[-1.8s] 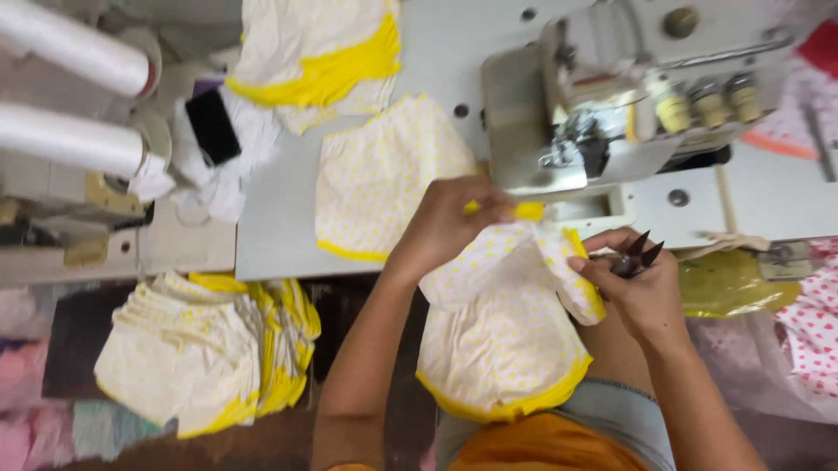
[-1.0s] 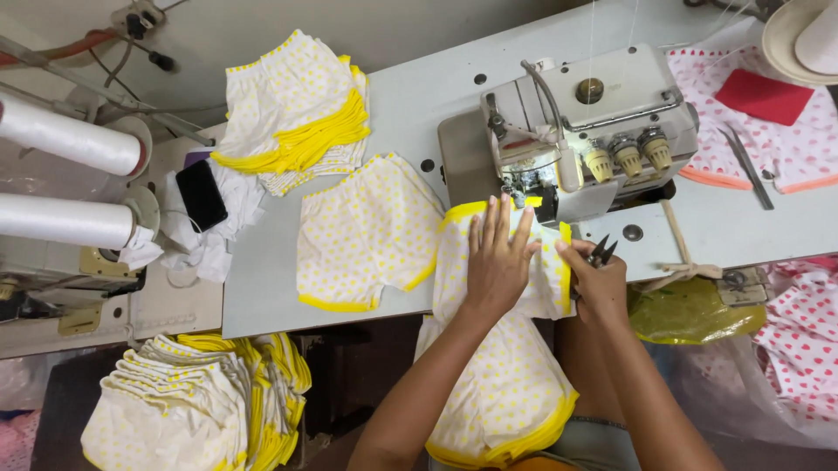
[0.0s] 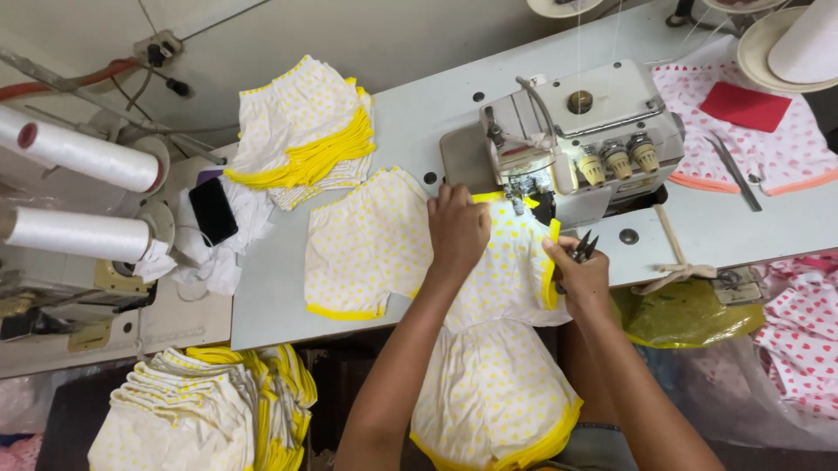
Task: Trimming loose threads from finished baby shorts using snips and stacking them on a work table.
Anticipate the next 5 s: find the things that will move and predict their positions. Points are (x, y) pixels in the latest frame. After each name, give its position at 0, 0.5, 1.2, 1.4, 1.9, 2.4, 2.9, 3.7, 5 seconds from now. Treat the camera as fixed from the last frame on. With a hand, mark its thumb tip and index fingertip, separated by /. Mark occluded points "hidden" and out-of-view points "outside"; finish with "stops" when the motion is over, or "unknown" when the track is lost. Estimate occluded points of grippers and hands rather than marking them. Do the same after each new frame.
black thread snips: (581, 249) (591, 243) (566, 235) (564, 236) (573, 265) (545, 262) (557, 263) hidden (447, 312)
yellow-trimmed dotted baby shorts: (504, 262) (511, 254) (474, 183) (463, 168) (453, 186) (482, 259) (497, 246) (487, 282) (360, 249)
left hand: (481, 214)/(484, 218) (496, 249)/(457, 214) (474, 262)/(497, 232) (459, 244)/(480, 206) (433, 176)/(426, 163) (496, 240)/(503, 217) (503, 221)/(501, 199) (464, 233)/(455, 221) (350, 353)/(335, 315)
right hand: (545, 242)/(553, 244) (560, 237)/(561, 241) (524, 228)/(530, 240) (523, 226)/(532, 244) (539, 256)/(534, 274) (507, 263)/(516, 264) (533, 254)/(545, 244) (522, 242)/(515, 230) (437, 312)/(430, 300)

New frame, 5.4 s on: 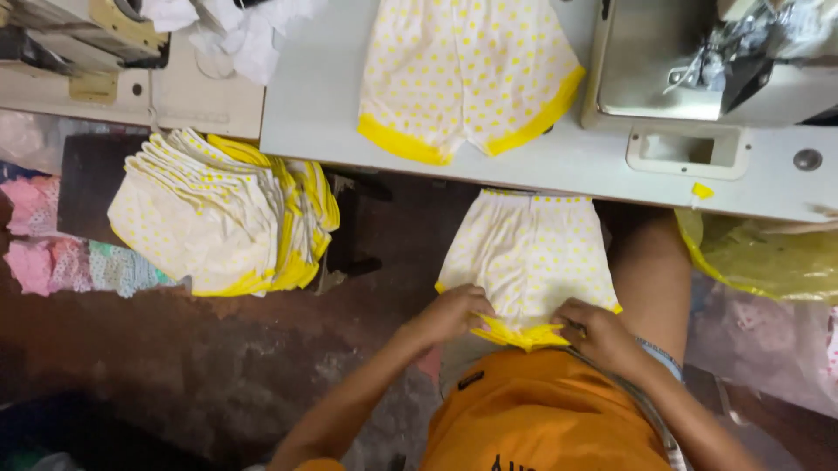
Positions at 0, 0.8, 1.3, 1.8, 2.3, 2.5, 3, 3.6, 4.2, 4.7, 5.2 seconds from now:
black thread snips: (574, 328) (559, 314) (585, 228) (645, 215) (831, 220) (776, 169) (787, 174) (798, 140) (787, 138) (778, 137) (773, 115)
yellow-trimmed dotted baby shorts: (529, 266) (529, 274) (531, 266) (543, 249) (611, 187) (622, 155) (628, 152) (606, 132) (610, 139) (581, 69) (616, 2)
left hand: (490, 330)/(491, 319) (497, 325)/(498, 310) (528, 235)/(519, 222) (548, 209)/(544, 202) (685, 130)/(687, 114) (693, 91)/(701, 77) (709, 112)/(731, 72) (696, 22)/(696, 8) (736, 98)/(751, 90) (616, 83)/(613, 13) (600, 117)/(676, 62)
right hand: (556, 329)/(553, 324) (545, 329)/(542, 323) (561, 240)/(571, 229) (604, 234)/(608, 221) (730, 206)/(747, 205) (713, 158)/(725, 151) (733, 149)/(731, 154) (740, 118)/(745, 120) (763, 106)/(736, 117) (719, 124)/(707, 130) (718, 85)/(715, 119)

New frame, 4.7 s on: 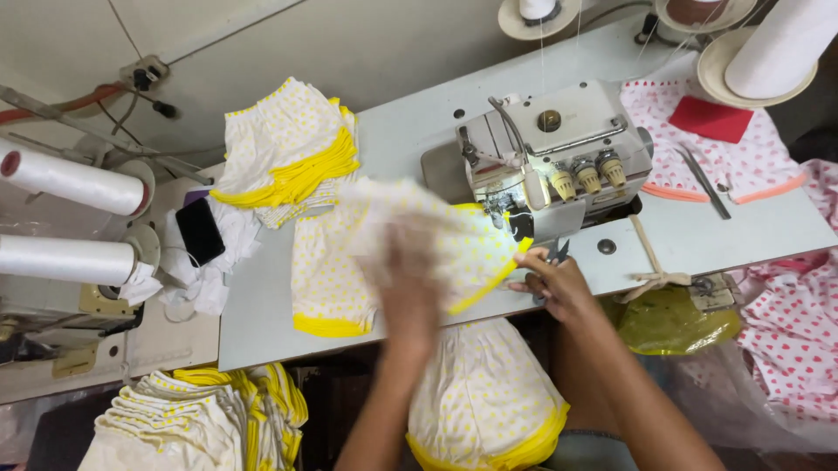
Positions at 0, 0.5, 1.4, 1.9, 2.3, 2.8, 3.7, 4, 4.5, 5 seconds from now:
black thread snips: (555, 254) (541, 244) (533, 255) (555, 266) (460, 238) (498, 265) (457, 314) (400, 304) (518, 442) (496, 347)
yellow-trimmed dotted baby shorts: (439, 242) (445, 197) (453, 258) (492, 269) (458, 273) (469, 286) (362, 307) (346, 251) (353, 263) (353, 263)
left hand: (411, 268)/(400, 230) (447, 275)/(468, 233) (429, 275)/(433, 279) (490, 246)/(484, 219) (470, 213)/(474, 184) (456, 266)/(428, 219) (204, 374)/(218, 355) (280, 333)/(284, 323) outside/(456, 462) (438, 365)/(437, 371)
right hand: (516, 258)/(517, 261) (501, 237)/(513, 255) (505, 250)/(502, 263) (524, 263)/(534, 265) (457, 244)/(460, 239) (493, 276)/(487, 259) (420, 296)/(403, 296) (390, 299)/(375, 294) (511, 456)/(504, 452) (479, 373)/(482, 357)

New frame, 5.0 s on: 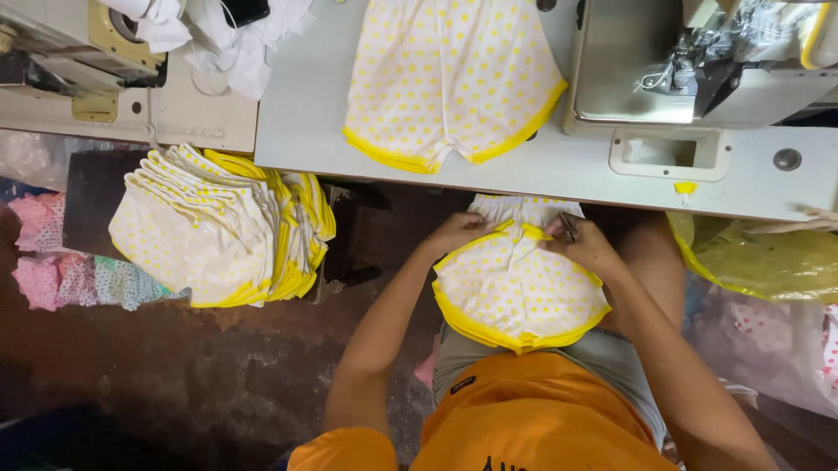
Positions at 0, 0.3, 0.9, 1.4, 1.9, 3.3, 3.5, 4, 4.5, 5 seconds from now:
black thread snips: (567, 228) (557, 229) (709, 227) (771, 181) (759, 168) (743, 155) (756, 154) (732, 134) (737, 148) (595, 211)
yellow-trimmed dotted baby shorts: (521, 272) (520, 273) (563, 223) (602, 191) (617, 161) (610, 154) (584, 137) (591, 46) (589, 23) (564, 43)
left hand: (495, 226)/(489, 231) (505, 242)/(504, 231) (550, 199)/(556, 206) (675, 106)/(689, 74) (695, 132)/(709, 77) (674, 124)/(649, 72) (509, 149)/(506, 105) (588, 141)/(653, 100) (622, 43)/(595, 26) (587, 27)/(539, 27)
right hand: (538, 248)/(545, 233) (533, 250)/(538, 238) (654, 219)/(659, 216) (702, 180)/(731, 151) (709, 148)/(705, 152) (713, 131)/(700, 137) (713, 132)/(696, 135) (685, 102)/(667, 125) (681, 127)/(672, 158) (584, 215)/(581, 200)

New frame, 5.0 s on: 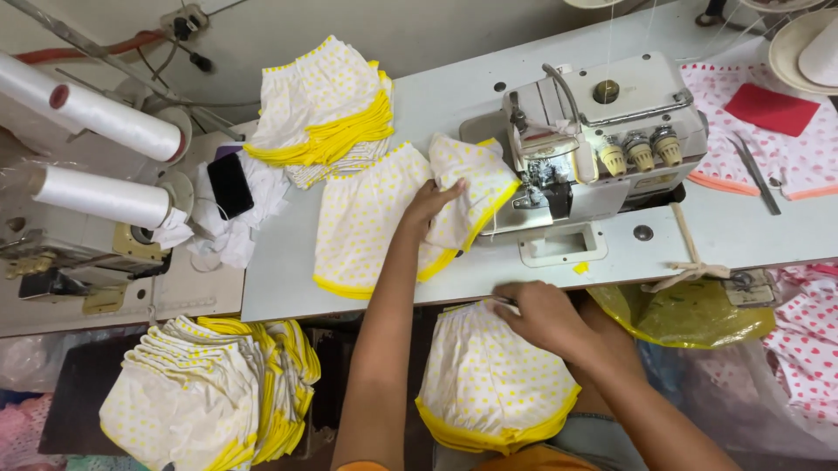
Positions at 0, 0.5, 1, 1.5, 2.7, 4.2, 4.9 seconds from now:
black thread snips: (504, 301) (574, 245) (589, 243) (502, 201) (525, 271) (528, 326) (535, 321)
yellow-trimmed dotted baby shorts: (467, 187) (492, 240) (509, 250) (479, 225) (417, 327) (377, 225) (377, 225)
yellow-trimmed dotted baby shorts: (495, 375) (495, 375) (495, 375) (495, 375) (495, 375) (486, 355) (480, 344)
left hand: (467, 180)/(442, 182) (447, 280)/(453, 277) (524, 215)/(522, 191) (494, 184)/(501, 146) (337, 306)/(335, 277) (465, 355)/(463, 347) (455, 327)/(460, 323)
right hand: (494, 305)/(495, 295) (542, 238)/(539, 240) (559, 237)/(562, 241) (500, 209)/(503, 200) (505, 271)/(490, 255) (506, 345)/(510, 336) (512, 335)/(513, 329)

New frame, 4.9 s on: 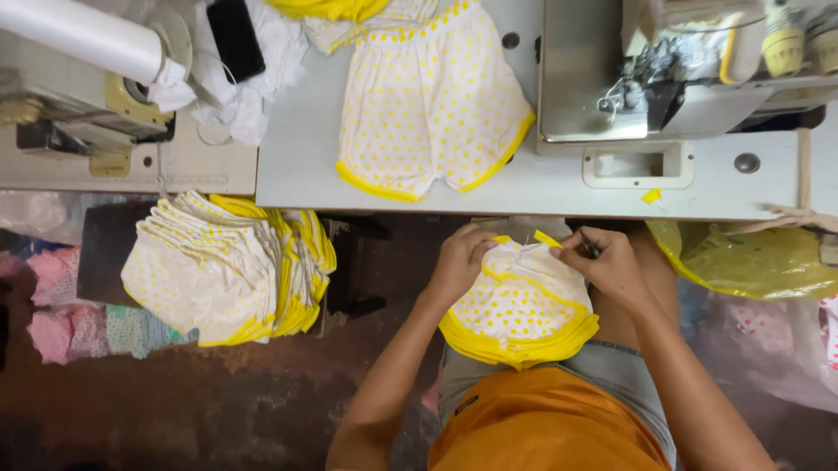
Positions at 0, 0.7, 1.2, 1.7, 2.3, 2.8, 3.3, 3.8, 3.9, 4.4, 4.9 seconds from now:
black thread snips: (588, 246) (701, 185) (711, 173) (705, 156) (703, 149) (674, 163) (680, 141) (697, 171) (692, 163) (675, 168) (588, 114)
yellow-trimmed dotted baby shorts: (521, 262) (587, 186) (598, 171) (584, 163) (597, 163) (555, 49) (577, 26) (554, 40) (555, 1) (578, 159) (548, 145)
left hand: (495, 240)/(500, 237) (619, 136)/(623, 115) (596, 113)/(608, 71) (616, 63)/(610, 50) (664, 119)/(665, 114) (594, 200)/(615, 127) (533, 138)/(585, 87) (526, 24)/(520, 1) (534, 88)/(554, 87) (604, 129)/(617, 84) (628, 96)/(613, 31)
right hand: (557, 257)/(559, 251) (641, 180)/(649, 177) (657, 158)/(666, 161) (653, 142)/(662, 144) (668, 121)/(654, 134) (624, 153)/(621, 157) (628, 120)/(631, 150) (677, 145)/(640, 170) (676, 134)/(632, 157) (631, 156)/(637, 160) (574, 122)/(584, 111)

